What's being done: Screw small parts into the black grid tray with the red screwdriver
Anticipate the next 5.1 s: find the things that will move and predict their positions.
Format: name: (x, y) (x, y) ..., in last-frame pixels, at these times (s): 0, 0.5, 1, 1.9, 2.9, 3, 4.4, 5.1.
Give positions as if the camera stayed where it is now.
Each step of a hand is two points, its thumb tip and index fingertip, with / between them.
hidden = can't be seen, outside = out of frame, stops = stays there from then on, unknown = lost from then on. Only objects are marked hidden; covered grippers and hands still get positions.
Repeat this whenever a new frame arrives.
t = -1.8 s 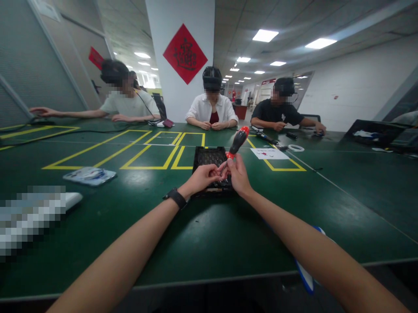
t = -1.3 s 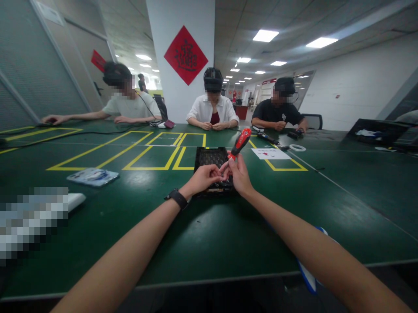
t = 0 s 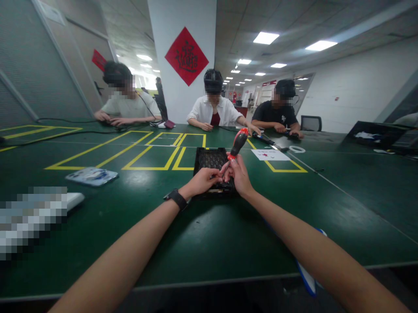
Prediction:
red and black screwdriver: (236, 149) (237, 150) (238, 149) (238, 151) (237, 149) (237, 150) (229, 160) (229, 160)
left hand: (223, 179)/(222, 182) (222, 179)/(221, 178) (223, 180)/(220, 179) (223, 179)/(221, 178) (224, 178)/(224, 178) (224, 178)/(223, 177) (211, 163)/(214, 162) (211, 163)/(214, 163)
right hand: (233, 159)/(228, 154) (233, 160)/(229, 154) (233, 159)/(228, 155) (232, 160)/(227, 156) (233, 159)/(227, 155) (233, 159)/(228, 155) (223, 164)/(220, 162) (221, 165)/(220, 163)

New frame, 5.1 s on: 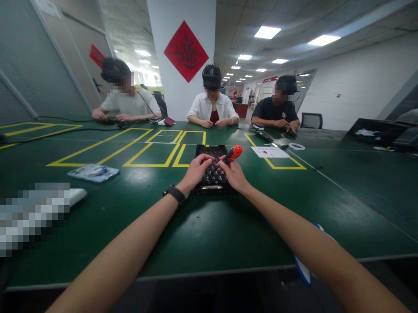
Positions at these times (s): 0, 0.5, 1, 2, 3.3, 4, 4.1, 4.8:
red and black screwdriver: (229, 157) (249, 153) (254, 155) (252, 153) (256, 153) (245, 152) (244, 152) (249, 151)
left hand: (211, 160)/(214, 160) (209, 161)/(214, 164) (224, 176)/(221, 174) (216, 175)/(222, 171) (221, 169)/(221, 169) (222, 167)/(221, 182) stops
right hand: (221, 162)/(219, 160) (239, 155)/(237, 156) (245, 158)/(242, 157) (243, 155)/(241, 154) (248, 155)/(244, 154) (238, 156)/(236, 157) (238, 156)/(236, 157) (242, 155)/(239, 156)

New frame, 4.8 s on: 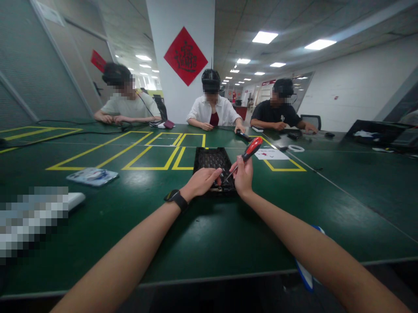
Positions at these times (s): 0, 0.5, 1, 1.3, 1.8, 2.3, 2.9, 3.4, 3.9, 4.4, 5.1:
red and black screwdriver: (248, 153) (248, 152) (245, 148) (239, 149) (237, 148) stops
left hand: (222, 169)/(221, 185) (223, 172)/(222, 183) (228, 182)/(226, 181) (227, 181)/(226, 179) stops
right hand: (241, 157)/(239, 159) (241, 157)/(238, 159) (239, 155)/(236, 154) (234, 157)/(230, 155) (233, 158)/(228, 155) (232, 158)/(228, 154) (232, 159)/(227, 156) (232, 160)/(227, 156) (233, 159)/(227, 155) (230, 155)/(225, 153) (232, 160)/(227, 157)

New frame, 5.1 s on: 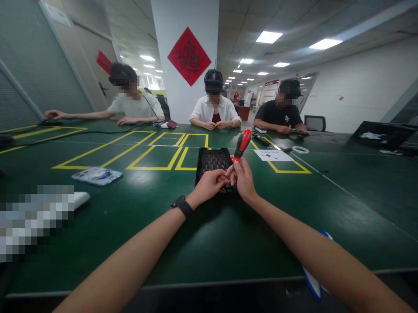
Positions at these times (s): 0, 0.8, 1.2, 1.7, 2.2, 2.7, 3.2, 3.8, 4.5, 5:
red and black screwdriver: (239, 150) (239, 153) (238, 152) (239, 152) (240, 152) (239, 152) (240, 152) (239, 153) (181, 156) (183, 164)
left hand: (228, 182)/(229, 182) (230, 185)/(226, 184) (228, 182)/(226, 182) (228, 182)/(228, 183) (228, 182)/(227, 183) (229, 183)/(227, 183) (229, 183)/(226, 184) (227, 182)/(227, 184) (179, 164)/(178, 168) (180, 171)/(179, 174)
right hand: (237, 162)/(232, 159) (236, 164)/(230, 159) (236, 164)/(231, 159) (236, 163)/(231, 159) (238, 163)/(232, 159) (237, 163)/(232, 159) (237, 163)/(232, 159) (237, 164)/(232, 159) (253, 162)/(254, 161) (234, 164)/(237, 172)

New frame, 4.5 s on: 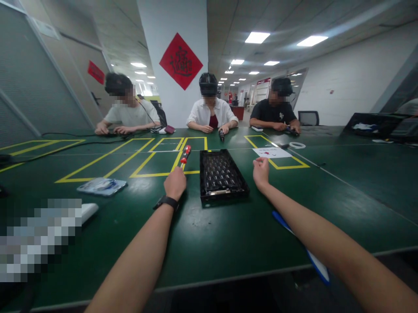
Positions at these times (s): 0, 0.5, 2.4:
black grid tray: (221, 174) (219, 174) (314, 180)
right hand: (255, 161)/(255, 159) (236, 164)/(239, 171) (330, 201)/(336, 204)

